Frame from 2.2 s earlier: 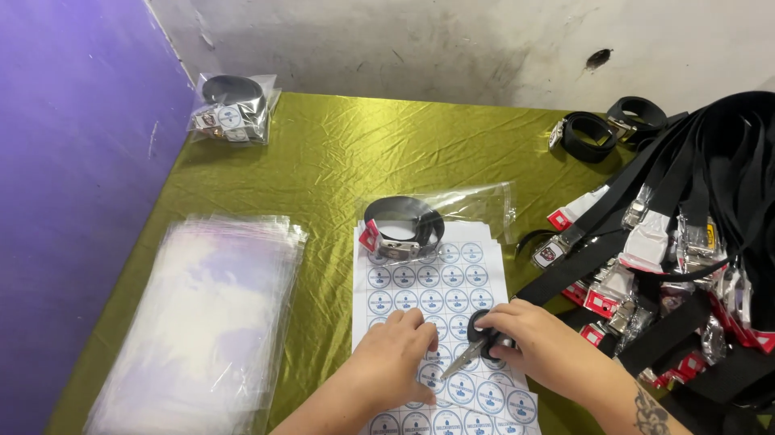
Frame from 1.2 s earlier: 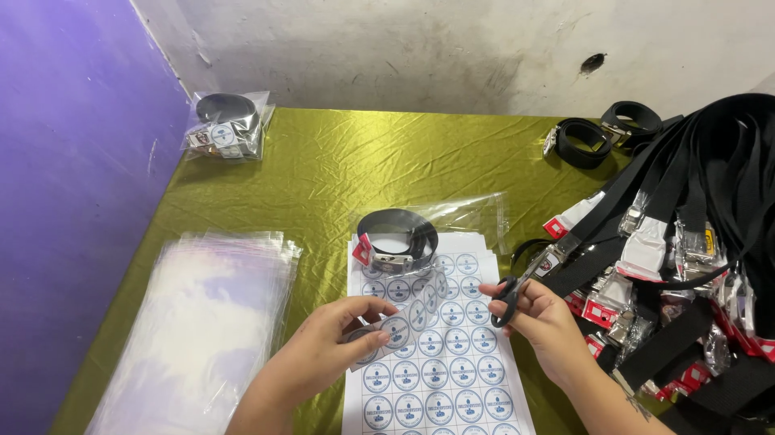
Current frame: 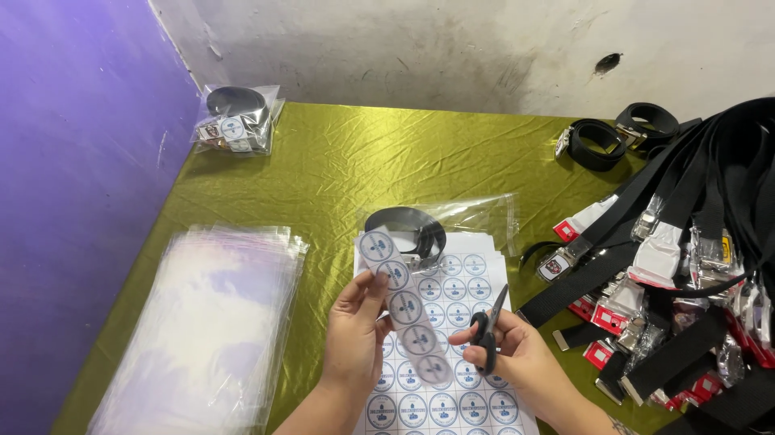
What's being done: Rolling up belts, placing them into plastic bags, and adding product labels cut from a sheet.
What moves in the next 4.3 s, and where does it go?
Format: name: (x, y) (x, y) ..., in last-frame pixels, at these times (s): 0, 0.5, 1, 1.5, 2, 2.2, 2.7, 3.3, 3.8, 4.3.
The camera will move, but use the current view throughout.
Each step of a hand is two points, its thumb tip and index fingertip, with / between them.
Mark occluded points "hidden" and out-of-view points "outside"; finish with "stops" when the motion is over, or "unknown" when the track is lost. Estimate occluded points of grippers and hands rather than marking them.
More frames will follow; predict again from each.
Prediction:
black-handled scissors: (489, 329) (510, 313) (523, 324) (509, 319) (468, 368) (468, 368) (467, 368) (464, 365) stops
strip of round labels: (406, 306) (408, 289) (428, 338) (442, 348) (422, 313) (426, 322) (431, 331) stops
left hand: (381, 281)/(389, 278) (373, 285)/(374, 286) (291, 258)/(381, 274) (448, 347)/(443, 351) (418, 308)/(418, 312) (426, 317)/(426, 321) (432, 325)/(428, 334) stops
right hand: (468, 355)/(474, 334) (499, 325)/(487, 322) (501, 350)/(505, 330) (490, 341)/(493, 320) (483, 394)/(464, 392) (480, 396)/(453, 388) (469, 397)/(453, 388) (465, 392)/(453, 391) (464, 390)/(455, 391) (465, 388)/(460, 389)

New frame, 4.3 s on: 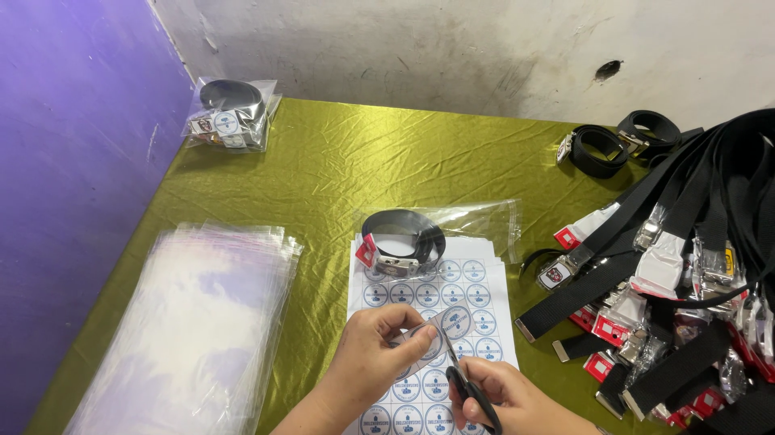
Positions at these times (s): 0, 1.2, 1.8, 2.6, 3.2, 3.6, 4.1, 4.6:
black-handled scissors: (461, 377) (457, 385) (458, 386) (484, 361) (481, 402) stops
strip of round labels: (429, 343) (409, 367) (398, 393) (313, 424) stops
single round label: hidden (448, 332) (451, 339) (444, 325) (525, 303) (497, 237) (477, 283) (563, 303)
rolled black belt in clear bag: (407, 242) (407, 242) (407, 242) (407, 242) (407, 242) (407, 242) (426, 283) (401, 275)
left hand: (432, 337)/(425, 346) (418, 354)/(441, 330) (423, 363)/(447, 338) (423, 338)/(440, 319) (417, 329)/(423, 318) (391, 301)/(419, 313) (379, 293)/(428, 290) (346, 281)/(384, 265)
right hand: (465, 403)/(458, 402) (455, 414)/(466, 412) (457, 416)/(471, 412) (491, 383)/(508, 359) (539, 315)/(535, 311) (510, 241)/(507, 238) (500, 297)/(499, 292) (583, 327)/(583, 316)

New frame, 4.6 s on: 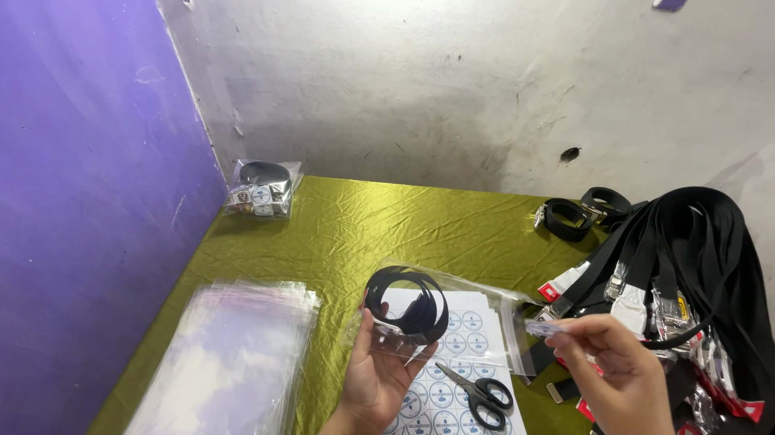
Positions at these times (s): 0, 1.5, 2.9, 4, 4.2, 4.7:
single round label: (544, 327) (460, 363) (443, 365) (449, 324) hidden hidden
rolled black belt in clear bag: (409, 308) (447, 327) (451, 328) (449, 290) (479, 317) (434, 327)
left hand: (364, 313)/(394, 301) (411, 333)/(429, 318) (414, 335)/(440, 327) (349, 314)/(382, 304) (405, 321)/(404, 291) (418, 329)/(414, 305)
right hand: (561, 348)/(560, 338) (481, 375)/(476, 364) (469, 382)/(462, 369) (509, 211)/(484, 224) (499, 243)/(488, 263) (512, 260)/(498, 220)

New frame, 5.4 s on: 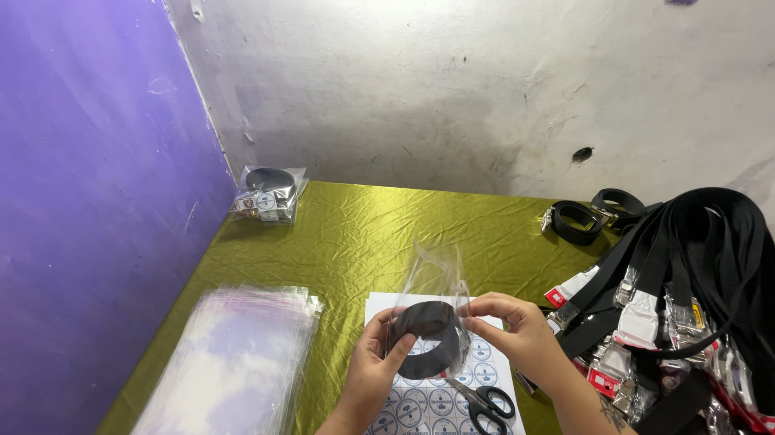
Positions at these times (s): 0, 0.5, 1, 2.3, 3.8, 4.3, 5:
rolled black belt in clear bag: (427, 336) (423, 336) (425, 337) (429, 327) (430, 315) (429, 312) (426, 318)
left hand: (413, 338)/(411, 313) (413, 339)/(410, 314) (413, 339)/(409, 313) (394, 324)/(394, 320) (386, 295)/(385, 294) (389, 297)/(389, 290) (386, 290)/(385, 287)
right hand: (467, 327)/(461, 319) (455, 333)/(451, 327) (451, 336)/(451, 335) (485, 304)/(481, 296) (493, 298)/(487, 292) (492, 299)/(486, 290) (492, 299)/(495, 287)

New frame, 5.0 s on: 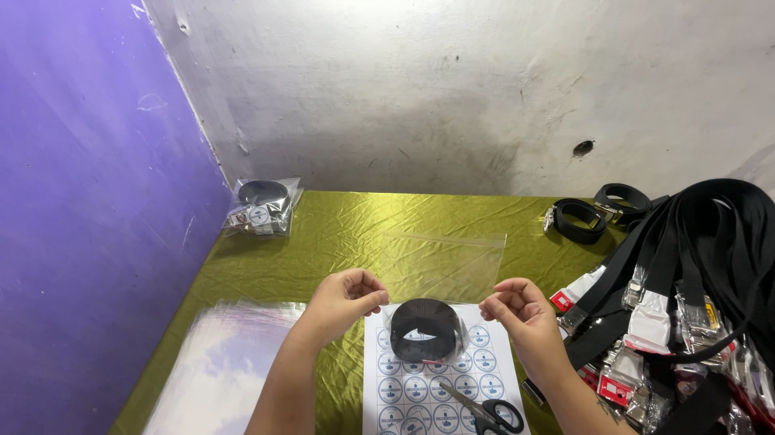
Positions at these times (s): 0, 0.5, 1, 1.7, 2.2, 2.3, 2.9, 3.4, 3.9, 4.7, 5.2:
rolled black belt in clear bag: (426, 326) (429, 330) (432, 338) (431, 323) (430, 318) (430, 318) (427, 319) (417, 340) (437, 287) (456, 293) (384, 230)
left hand: (384, 300)/(384, 296) (396, 314)/(390, 308) (401, 307)/(399, 304) (385, 297)/(374, 285) (387, 295)/(393, 284) (388, 292)/(394, 279) (386, 289)/(386, 290) (379, 268)/(400, 275) (391, 270)/(427, 275) (421, 289)/(432, 295) (366, 231)/(362, 225)
right hand: (494, 304)/(496, 292) (487, 307)/(480, 301) (490, 299)/(482, 302) (495, 304)/(502, 290) (494, 305)/(489, 293) (493, 306)/(487, 292) (488, 309)/(483, 304) (483, 311)/(475, 316) (507, 299)/(487, 294) (491, 300)/(468, 307) (485, 296)/(462, 293)

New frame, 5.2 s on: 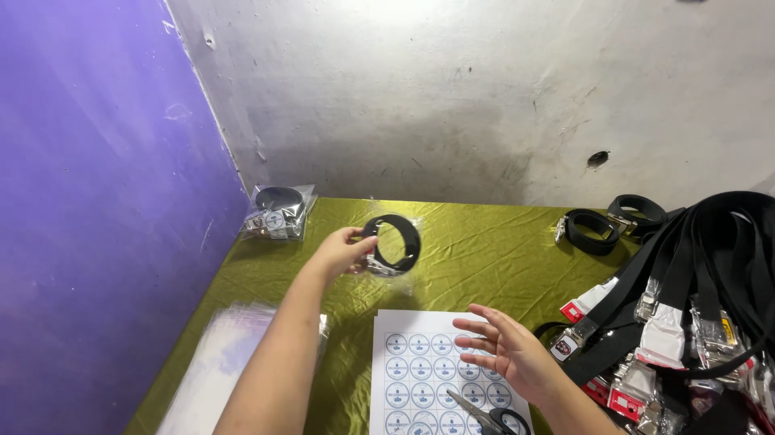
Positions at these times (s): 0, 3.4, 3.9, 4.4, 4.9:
strip of round labels: outside outside outside (414, 433) (393, 431)
rolled black belt in clear bag: (391, 244) (332, 215) stops
left hand: (374, 244)/(370, 238) (371, 245)/(368, 210) (388, 421)/(384, 385) outside/(410, 416) outside
right hand: (494, 312)/(471, 308) (426, 393)/(407, 395) (469, 352)/(454, 344) (507, 309)/(495, 303) (671, 296)/(681, 278)

